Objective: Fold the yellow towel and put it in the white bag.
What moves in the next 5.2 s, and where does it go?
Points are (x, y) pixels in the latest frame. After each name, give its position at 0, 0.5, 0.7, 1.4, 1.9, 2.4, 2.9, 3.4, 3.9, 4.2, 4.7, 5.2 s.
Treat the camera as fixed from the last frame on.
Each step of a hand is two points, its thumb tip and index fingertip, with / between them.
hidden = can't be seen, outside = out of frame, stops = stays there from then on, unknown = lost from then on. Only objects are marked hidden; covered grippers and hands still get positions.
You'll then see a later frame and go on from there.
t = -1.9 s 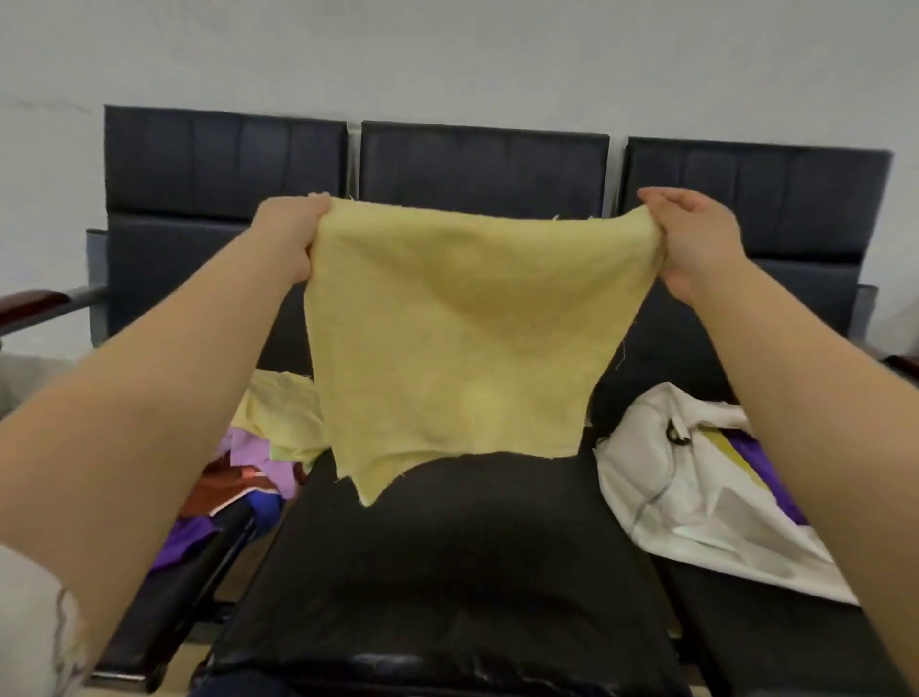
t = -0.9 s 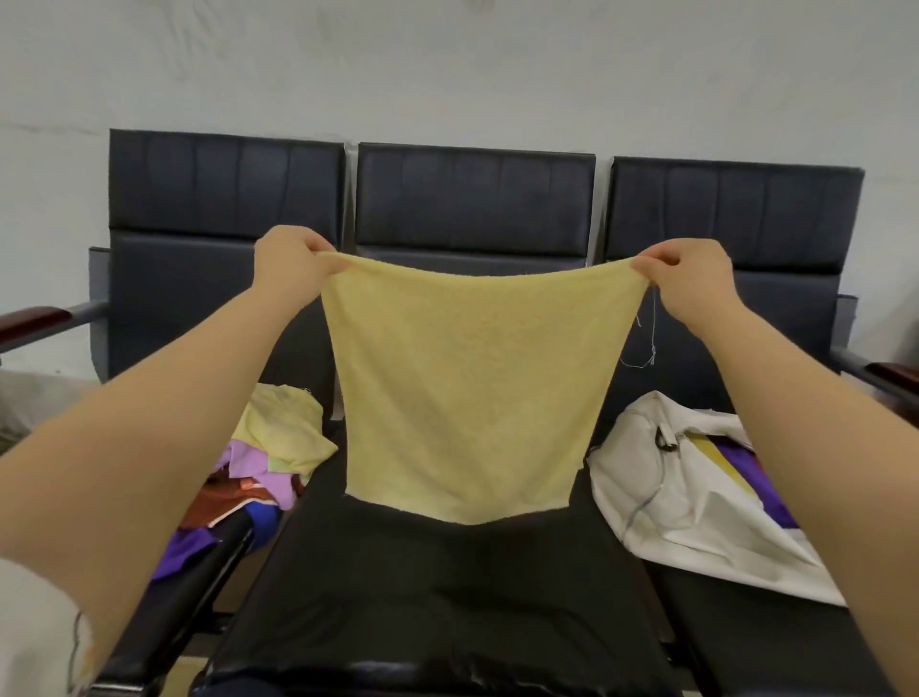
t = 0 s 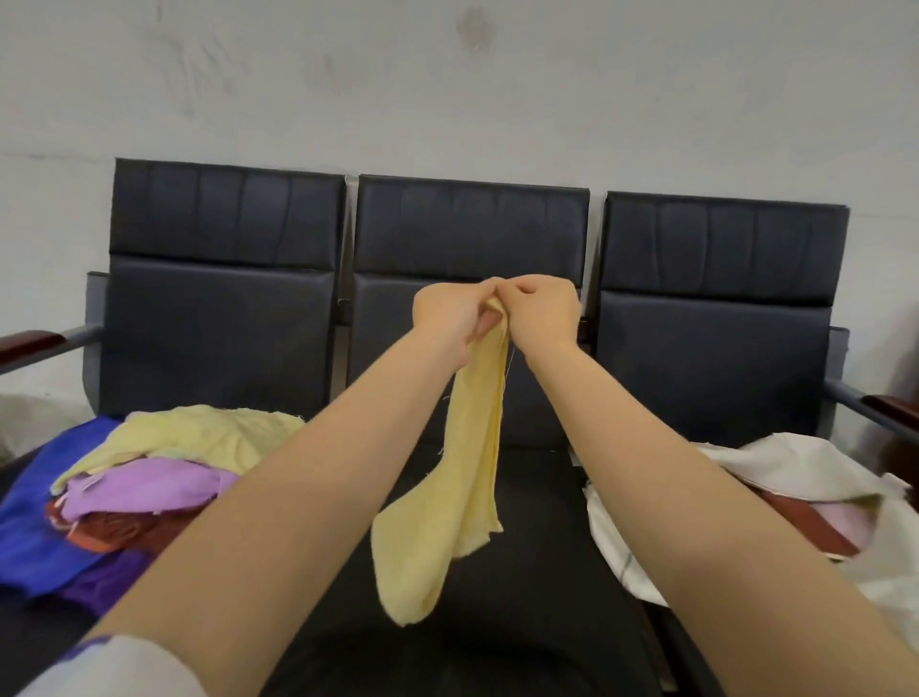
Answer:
yellow towel: (457, 474) (504, 425) (519, 449) (500, 370) (491, 476) (491, 401) (467, 609) stops
left hand: (496, 290)/(494, 291) (459, 320)/(434, 276) (472, 364)/(479, 348) (432, 280)/(436, 279) (438, 282)/(438, 283) (431, 378)/(431, 370) outside (405, 623)/(402, 629) outside/(431, 655) (408, 629)/(417, 624) (416, 625)/(412, 615) (408, 613)/(411, 600)
right hand: (498, 276)/(488, 293) (511, 281)/(495, 269) (543, 269)/(521, 260) (588, 298)/(576, 291) (581, 291)/(574, 295) (570, 377)/(565, 375) outside (535, 646)/(538, 657) outside/(502, 670) (540, 655)/(532, 659) (520, 637)/(527, 613) (526, 621)/(528, 615)

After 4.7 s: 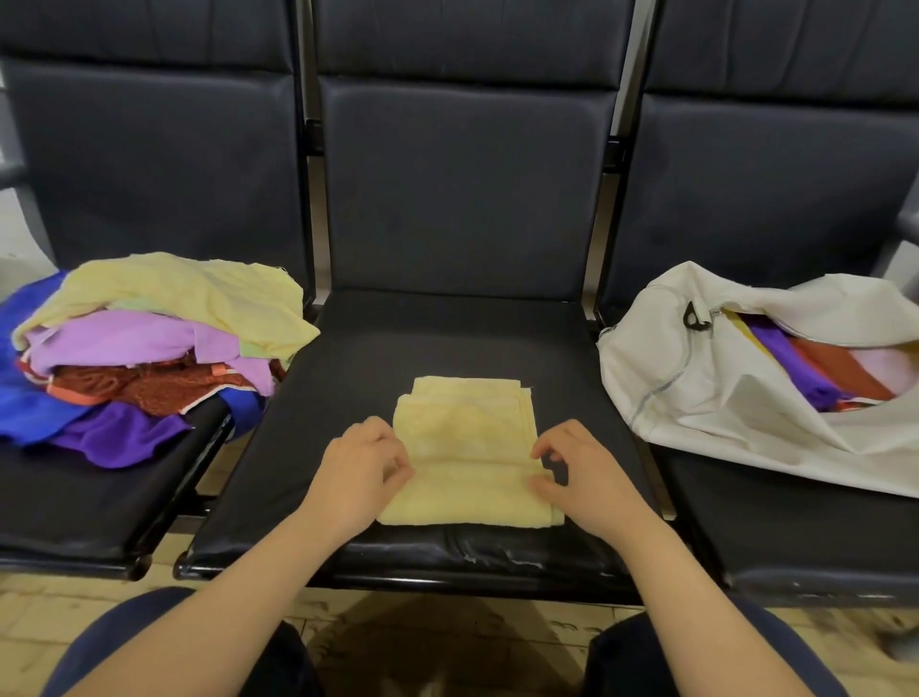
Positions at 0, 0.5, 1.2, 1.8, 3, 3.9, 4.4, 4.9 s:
yellow towel: (468, 457) (470, 455) (469, 458) (471, 459) (570, 402) (904, 377) (810, 328) (855, 331)
white zippered bag: (771, 379) (771, 379) (771, 379) (771, 379) (771, 379) (748, 401) (757, 389) (759, 385)
left hand: (416, 467)/(412, 459) (407, 457)/(410, 445) (413, 493)/(419, 450) (414, 425)/(394, 444) (573, 377)/(560, 386) (753, 299)/(763, 296) (765, 245)/(803, 241) (779, 233)/(792, 228)
right hand: (524, 478)/(532, 457) (530, 464)/(533, 458) (523, 485)/(518, 457) (524, 438)/(542, 438) (570, 363)/(571, 399) (881, 338)/(879, 355) (789, 296)/(782, 315) (847, 293)/(845, 301)

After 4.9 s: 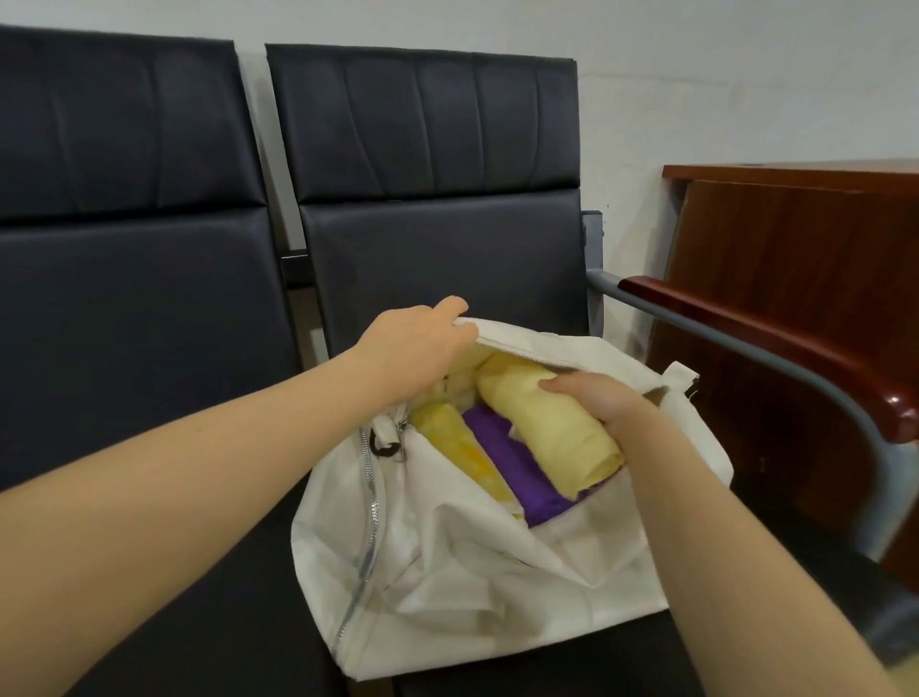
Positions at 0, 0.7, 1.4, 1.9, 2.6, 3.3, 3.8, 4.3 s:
yellow towel: (550, 424) (564, 446) (544, 446) (557, 454) stops
white zippered bag: (505, 499) (504, 505) (508, 510) (444, 535) stops
left hand: (436, 338)/(453, 327) (446, 354)/(458, 348) (442, 383)/(487, 329) (324, 501)/(341, 471) outside outside outside outside
right hand: (538, 378)/(547, 380) (545, 406)/(555, 397) (537, 405)/(545, 381) (324, 454)/(346, 485) outside outside outside outside

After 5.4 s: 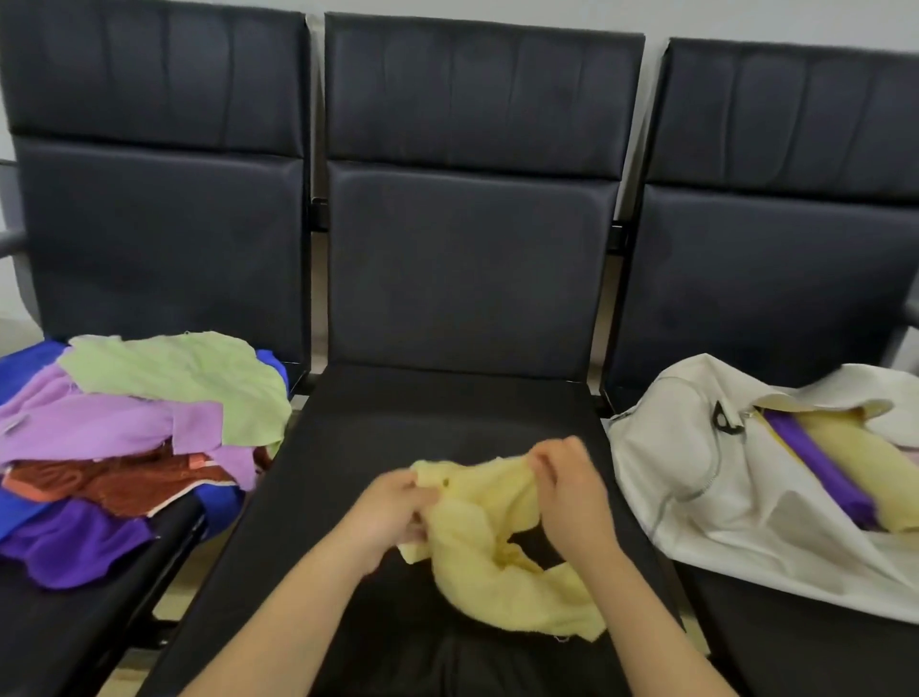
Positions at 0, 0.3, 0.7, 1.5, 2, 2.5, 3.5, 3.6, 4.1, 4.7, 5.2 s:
yellow towel: (485, 546) (466, 503) (492, 501) (457, 536) (467, 416) (455, 534) (467, 548) (464, 497) (485, 386) (446, 459) (503, 367)
left hand: (434, 490)/(442, 492) (384, 458)/(387, 475) (432, 488)/(405, 522) (402, 495)/(397, 520) (341, 286)/(346, 294) (342, 496)/(333, 512) (340, 419)/(334, 406) (330, 362)/(329, 354) (291, 166)/(302, 172) (261, 185)/(239, 202) (268, 169)/(289, 172)
right hand: (539, 451)/(529, 460) (565, 462)/(575, 424) (443, 573)/(446, 567) (490, 509)/(499, 538) (617, 309)/(619, 328) (557, 533)/(589, 530) (568, 468)/(574, 476) (590, 413)/(599, 406) (693, 302)/(700, 299) (697, 215)/(685, 212) (735, 208)/(735, 190)

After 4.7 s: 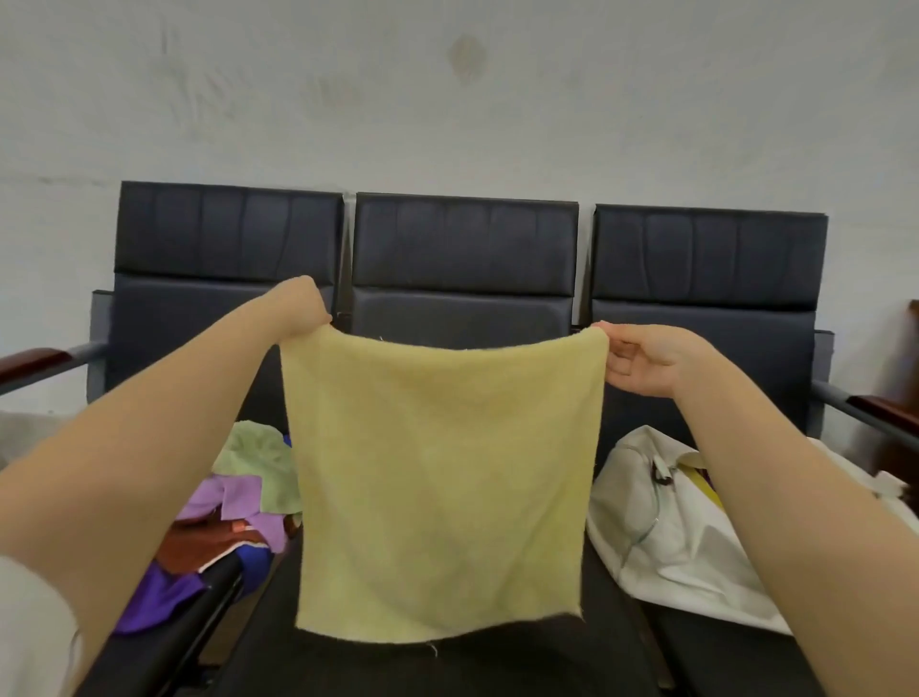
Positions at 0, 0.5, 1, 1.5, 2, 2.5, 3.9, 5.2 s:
yellow towel: (445, 486) (480, 424) (480, 449) (470, 450) (473, 449) (457, 470) (474, 383) (467, 593)
left hand: (326, 316)/(310, 326) (333, 308)/(344, 308) (357, 305)/(359, 291) (338, 325)/(340, 312) (342, 339)/(348, 333) (463, 328)/(468, 313) (411, 281)/(415, 280) (404, 685)/(398, 693)
right hand: (593, 331)/(589, 329) (616, 326)/(615, 316) (631, 319)/(632, 306) (629, 352)/(619, 332) (597, 356)/(592, 354) (468, 314)/(463, 322) (553, 304)/(550, 301) outside

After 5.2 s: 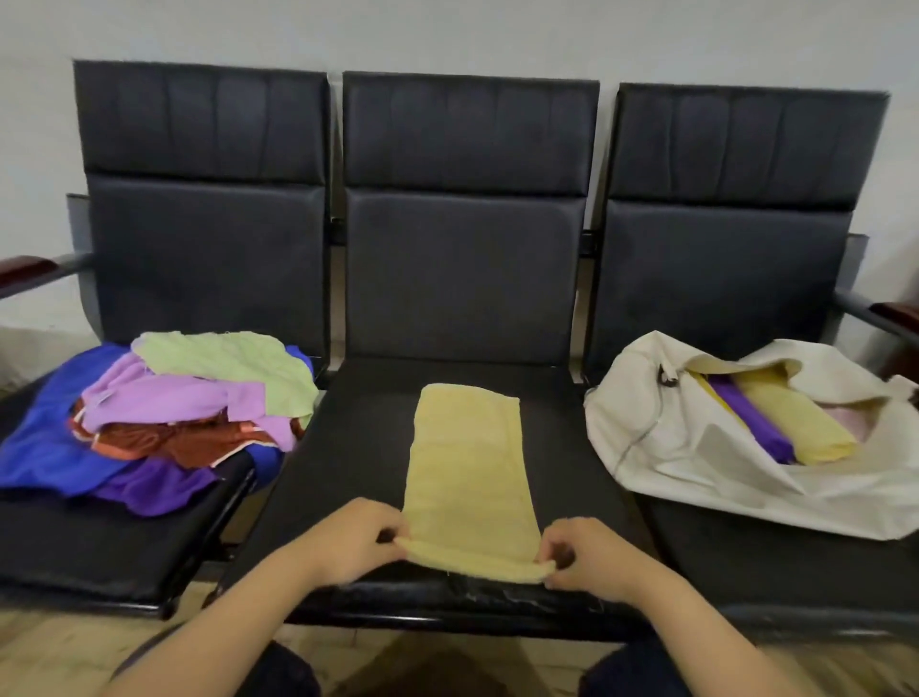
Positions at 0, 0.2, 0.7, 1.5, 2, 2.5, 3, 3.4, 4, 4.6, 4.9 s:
yellow towel: (468, 481) (469, 486) (467, 495) (468, 490) (466, 509) (468, 494) (466, 437) (472, 410) (470, 509) stops
left hand: (410, 557)/(404, 563) (400, 559)/(397, 568) (400, 508)/(400, 524) (407, 522)/(414, 520) (412, 510)/(401, 492) (416, 499)/(423, 488) (419, 360)/(419, 381) (421, 410)/(420, 390) (413, 490)/(413, 492) (425, 506)/(420, 488) (420, 475)/(392, 496)
right hand: (547, 583)/(543, 574) (548, 576)/(545, 572) (533, 523)/(534, 531) (534, 536)/(528, 530) (525, 527)/(531, 518) (525, 506)/(519, 494) (502, 384)/(517, 362) (526, 416)/(523, 398) (537, 496)/(528, 490) (515, 513)/(515, 494) (511, 488)/(529, 499)

